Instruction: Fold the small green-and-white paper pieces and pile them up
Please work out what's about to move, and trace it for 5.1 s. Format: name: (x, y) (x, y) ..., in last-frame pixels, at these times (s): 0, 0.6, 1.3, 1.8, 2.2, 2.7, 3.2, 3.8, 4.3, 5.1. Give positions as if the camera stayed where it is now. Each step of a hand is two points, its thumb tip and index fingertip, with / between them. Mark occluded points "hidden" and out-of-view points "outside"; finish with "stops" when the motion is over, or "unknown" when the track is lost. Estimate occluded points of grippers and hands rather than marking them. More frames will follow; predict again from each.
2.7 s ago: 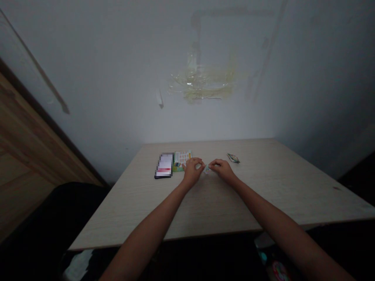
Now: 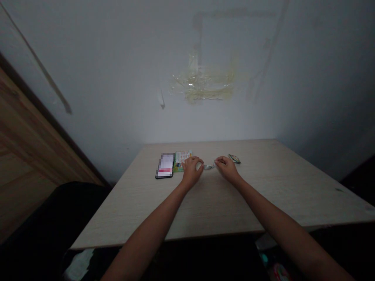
right hand: (215, 162)/(215, 162) (216, 166)/(212, 166) (211, 170)/(215, 168) (211, 168)/(214, 167) (210, 169)/(210, 168) stops

